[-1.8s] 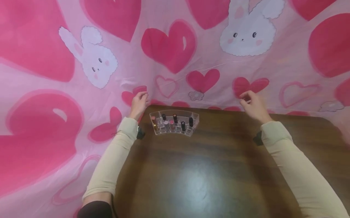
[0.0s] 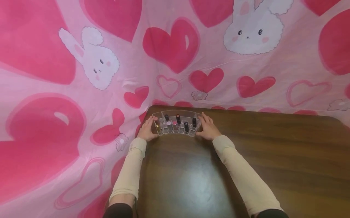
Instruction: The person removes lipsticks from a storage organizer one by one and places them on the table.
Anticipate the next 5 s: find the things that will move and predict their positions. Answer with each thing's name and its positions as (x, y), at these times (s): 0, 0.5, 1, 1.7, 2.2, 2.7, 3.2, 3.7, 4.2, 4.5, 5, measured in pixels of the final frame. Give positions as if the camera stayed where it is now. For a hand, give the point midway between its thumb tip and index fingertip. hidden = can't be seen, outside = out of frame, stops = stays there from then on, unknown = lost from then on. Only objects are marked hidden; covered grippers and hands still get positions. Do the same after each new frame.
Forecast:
clear acrylic lipstick organizer: (177, 123) (177, 123) (177, 123) (176, 123) (177, 123) (178, 123) (179, 124) (180, 124) (183, 125) (184, 125) (186, 126)
black square lipstick: (194, 122) (194, 122) (194, 122) (194, 122) (195, 122) (196, 123) (197, 123) (199, 123) (201, 124) (202, 125) (205, 126)
dark navy round lipstick: (186, 127) (186, 127) (186, 127) (187, 127) (187, 127) (188, 127) (190, 127) (191, 128) (193, 129) (195, 130) (197, 130)
left hand: (156, 127) (157, 127) (157, 127) (157, 127) (157, 127) (158, 128) (160, 128) (161, 129) (163, 130) (165, 131) unknown
right hand: (198, 125) (197, 126) (197, 125) (198, 123) (198, 123) (199, 123) (201, 123) (203, 124) (205, 124) (206, 125) (209, 126)

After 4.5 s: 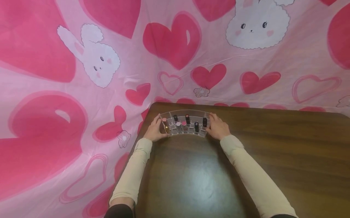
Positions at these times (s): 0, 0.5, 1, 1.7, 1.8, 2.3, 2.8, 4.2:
clear acrylic lipstick organizer: (185, 123) (187, 124) (190, 124) (194, 125) (194, 125) (196, 126) (198, 127) (206, 135)
black square lipstick: (205, 122) (207, 123) (210, 124) (214, 125) (214, 125) (217, 126) (219, 128) (228, 137)
dark navy round lipstick: (197, 127) (199, 128) (202, 128) (205, 130) (205, 130) (208, 131) (211, 133) (218, 141)
right hand: (209, 123) (211, 124) (213, 124) (217, 125) (218, 126) (220, 127) (223, 128) (232, 136)

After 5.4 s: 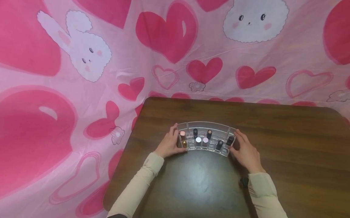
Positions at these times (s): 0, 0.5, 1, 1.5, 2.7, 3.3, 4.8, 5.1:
left hand: (184, 142) (183, 142) (176, 122) (184, 118) (184, 123) stops

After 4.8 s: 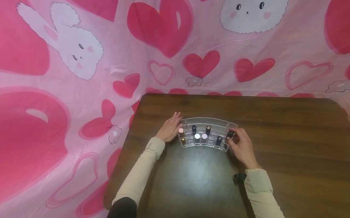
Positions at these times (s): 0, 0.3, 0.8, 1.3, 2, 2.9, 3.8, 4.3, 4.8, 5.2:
black square lipstick: (230, 134) (231, 133) (232, 132) (234, 131) (241, 130) (253, 133) (249, 132) stops
right hand: (230, 135) (231, 133) (233, 132) (234, 131) (242, 130) (254, 133) (251, 133) stops

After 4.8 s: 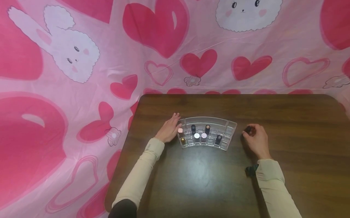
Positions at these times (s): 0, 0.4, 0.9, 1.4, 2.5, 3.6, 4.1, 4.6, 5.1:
right hand: (249, 130) (249, 129) (251, 125) (254, 118) (228, 136) (220, 140) stops

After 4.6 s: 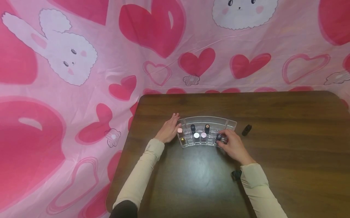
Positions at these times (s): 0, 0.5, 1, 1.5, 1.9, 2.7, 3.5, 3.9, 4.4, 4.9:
dark navy round lipstick: (219, 139) (219, 139) (219, 138) (220, 138) (221, 137) (224, 136) (229, 137) (231, 136) (235, 137) (241, 138)
right hand: (219, 140) (219, 139) (220, 139) (221, 139) (222, 138) (224, 137) (229, 137) (231, 137) (235, 138) (242, 138)

